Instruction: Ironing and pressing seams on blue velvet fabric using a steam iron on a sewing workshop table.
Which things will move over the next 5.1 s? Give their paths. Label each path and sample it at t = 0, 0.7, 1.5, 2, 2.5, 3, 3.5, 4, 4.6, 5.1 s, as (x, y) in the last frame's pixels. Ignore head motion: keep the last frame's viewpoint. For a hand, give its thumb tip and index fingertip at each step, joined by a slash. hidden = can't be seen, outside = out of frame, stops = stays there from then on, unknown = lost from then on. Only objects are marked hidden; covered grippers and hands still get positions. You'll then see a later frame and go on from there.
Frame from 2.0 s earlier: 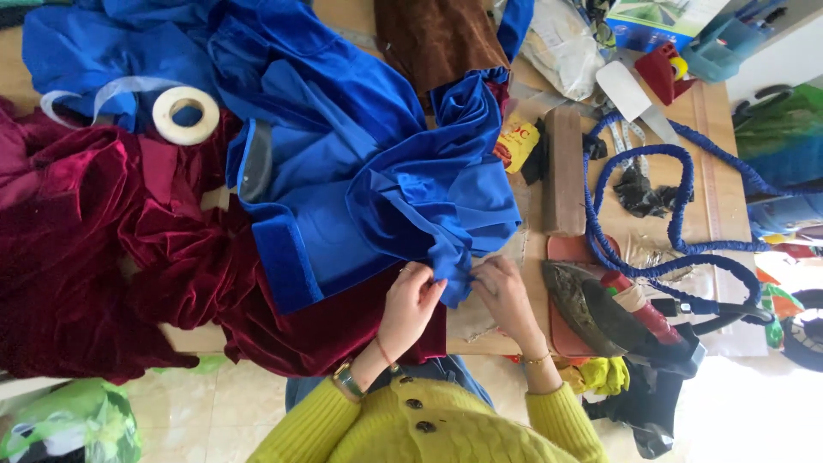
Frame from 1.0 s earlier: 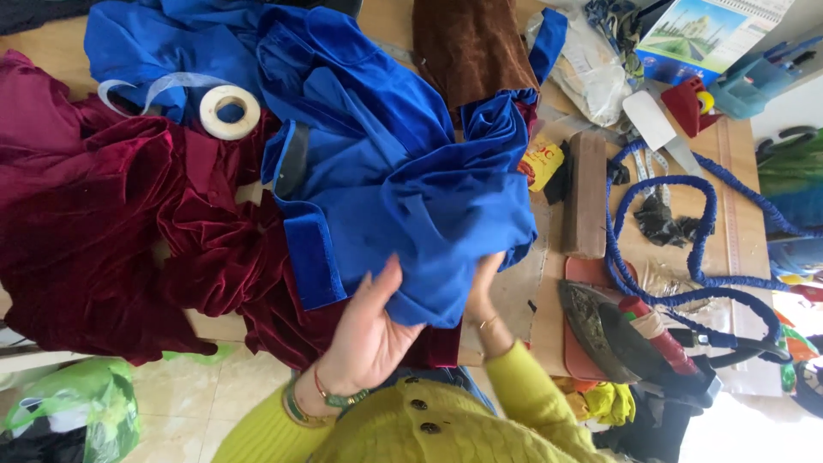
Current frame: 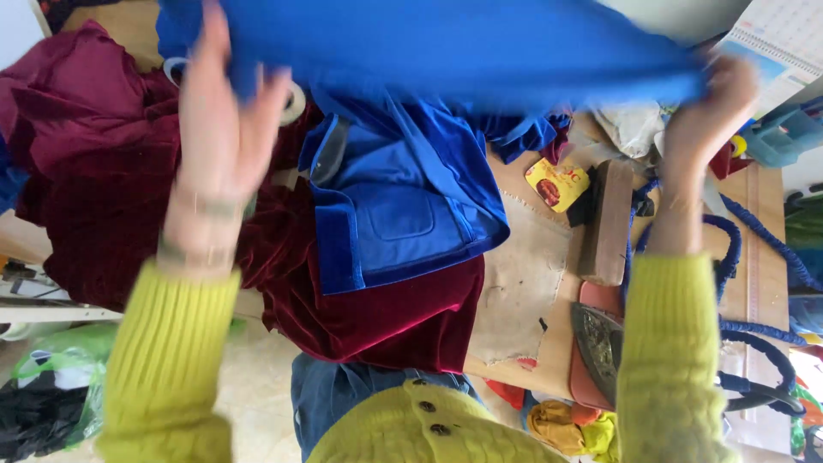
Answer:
blue velvet garment: (424, 90) (446, 186) (436, 188) (435, 184) (436, 189) (436, 187) (442, 187) (441, 190) (439, 182) (439, 182)
left hand: (220, 64)/(227, 67) (280, 269)/(288, 249) (394, 306)/(392, 271) (341, 211)/(322, 211) (322, 206)/(318, 208) (318, 210)/(309, 201) (316, 215)/(310, 199) (408, 312)/(410, 268) (463, 312)/(464, 265) (470, 308)/(477, 264)
right hand: (714, 77)/(701, 66) (639, 242)/(620, 213) (422, 302)/(416, 260) (455, 190)/(462, 192) (453, 200)/(459, 209) (454, 207)/(457, 217) (470, 209)/(472, 204) (454, 297)/(458, 259) (522, 295)/(541, 269) (745, 381)/(731, 365)

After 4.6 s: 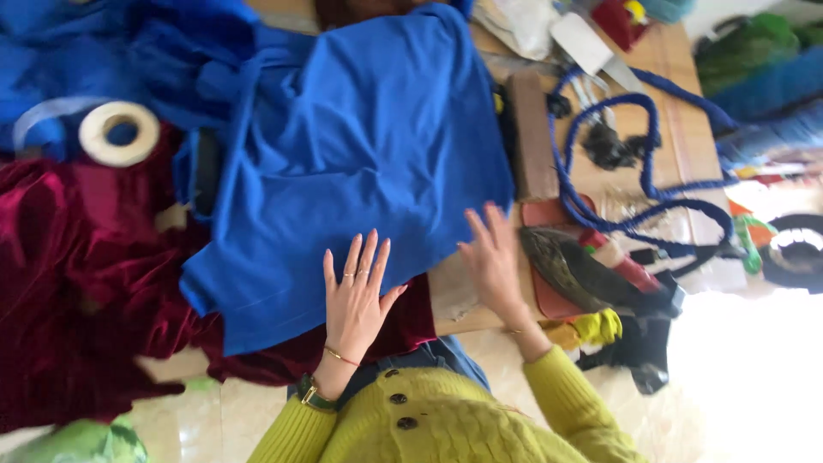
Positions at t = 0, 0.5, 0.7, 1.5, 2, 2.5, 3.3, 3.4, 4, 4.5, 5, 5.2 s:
steam iron with red handle: (602, 274) (602, 274) (601, 266) (422, 252) (377, 262) (373, 271) (348, 284) (342, 286) (396, 248) (380, 259) (289, 312) (339, 281)
left hand: (407, 286)/(390, 240) (415, 278)/(405, 232) (411, 284)/(402, 239) (319, 344)/(270, 314) (305, 352)/(253, 331) (274, 360)/(227, 341) (236, 365)/(208, 341) (236, 365)/(209, 339) (308, 335)/(273, 306) (299, 341)/(266, 317) (214, 401)/(209, 364) (214, 398)/(209, 359)
right hand: (464, 243)/(471, 212) (684, 249)/(670, 238) (614, 256)/(621, 239) (410, 284)/(416, 244) (353, 303)/(345, 243) (357, 322)/(341, 260) (307, 325)/(310, 272) (304, 338)/(295, 274) (370, 279)/(357, 220) (358, 304)/(336, 245) (236, 375)/(218, 307) (301, 326)/(285, 260)

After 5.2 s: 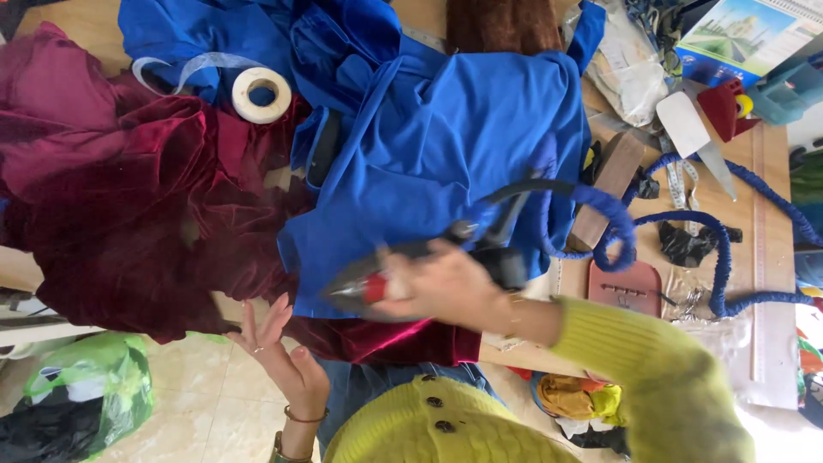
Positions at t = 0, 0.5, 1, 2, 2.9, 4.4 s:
steam iron with red handle: (414, 279) (467, 268) (368, 297) (523, 307) (663, 340) (679, 347)
left hand: (293, 350)/(291, 314) (288, 350)/(289, 317) (272, 358)/(276, 325) (399, 324)/(392, 288) (393, 312)/(390, 306) (292, 276)/(294, 268)
right hand: (376, 309)/(380, 245) (442, 292)/(440, 234) (331, 330)/(336, 266) (508, 334)/(521, 299) (667, 330)/(670, 321) (585, 182)/(626, 172)

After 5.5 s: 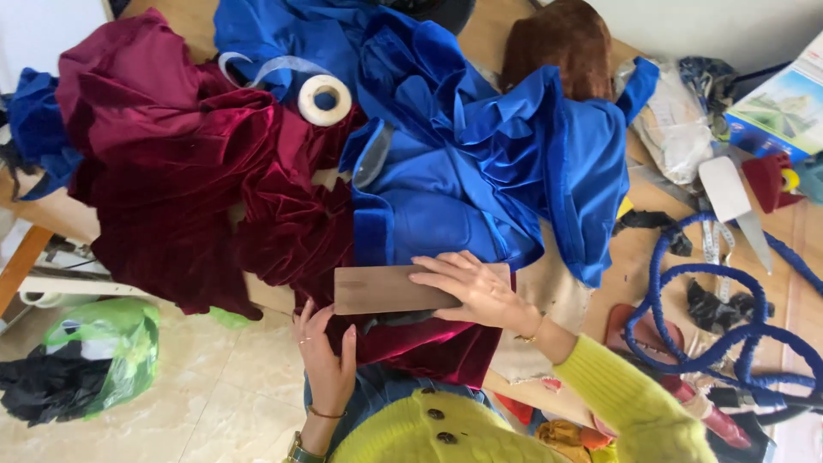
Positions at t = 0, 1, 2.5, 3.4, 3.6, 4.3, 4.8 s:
blue velvet garment: (463, 161) (463, 161) (463, 161) (472, 174) (481, 168) stops
wooden clapper block: (418, 288) (490, 246) (660, 241) stops
small dark fabric scrap: (396, 318) (315, 266) (700, 266) (668, 328) stops
left hand: (350, 329)/(333, 310) (302, 284)/(296, 300) (405, 273)/(397, 253) (372, 275)/(371, 249) (406, 283)/(409, 248) (402, 227)/(389, 210) (404, 202)/(377, 207)
right hand: (430, 315)/(415, 275) (505, 303)/(535, 251) (691, 267)/(723, 263) (551, 241)/(550, 248) (600, 227)/(600, 235) (568, 232)/(570, 227) (524, 256)/(527, 250)

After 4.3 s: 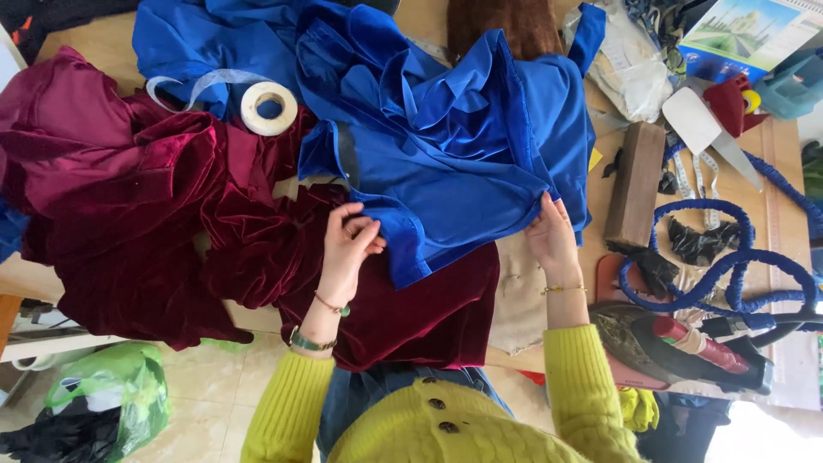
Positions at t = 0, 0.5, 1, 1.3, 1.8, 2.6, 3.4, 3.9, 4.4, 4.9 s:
blue velvet garment: (444, 148) (444, 143) (446, 141) (440, 138) (441, 130) (441, 131) (439, 141) stops
left hand: (375, 222)/(359, 208) (375, 195)/(350, 206) (377, 160)/(361, 144) (369, 175)/(354, 198) (378, 156)/(371, 168) (380, 167)/(350, 178) (368, 179)/(344, 156) (369, 197)/(364, 197) (368, 195)/(366, 196) (362, 187)/(378, 158)
right hand: (543, 194)/(545, 189) (503, 227)/(506, 219) (529, 201)/(549, 194) (428, 296)/(426, 278) (413, 293)/(413, 276) (419, 303)/(419, 297) (422, 292)/(421, 283) (526, 203)/(501, 206) (509, 218)/(515, 216) (526, 222)/(545, 213)

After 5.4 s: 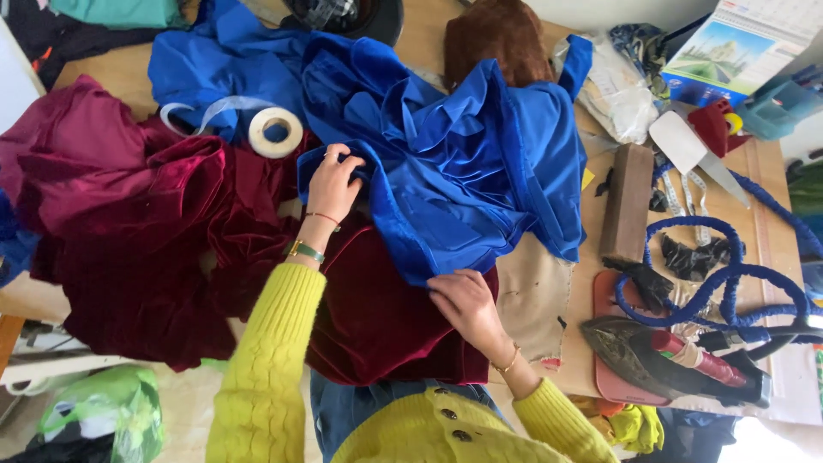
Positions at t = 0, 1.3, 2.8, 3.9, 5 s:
blue velvet garment: (437, 154) (447, 136) (414, 180) (418, 182) (425, 166)
left hand: (357, 180)/(360, 163) (384, 170)/(388, 175) (294, 294)/(301, 280) (432, 322)/(423, 275) (449, 310)/(442, 264)
right hand: (435, 292)/(432, 280) (542, 212)/(541, 211) (487, 284)/(476, 279) (477, 301)/(478, 265) (504, 114)/(509, 115)

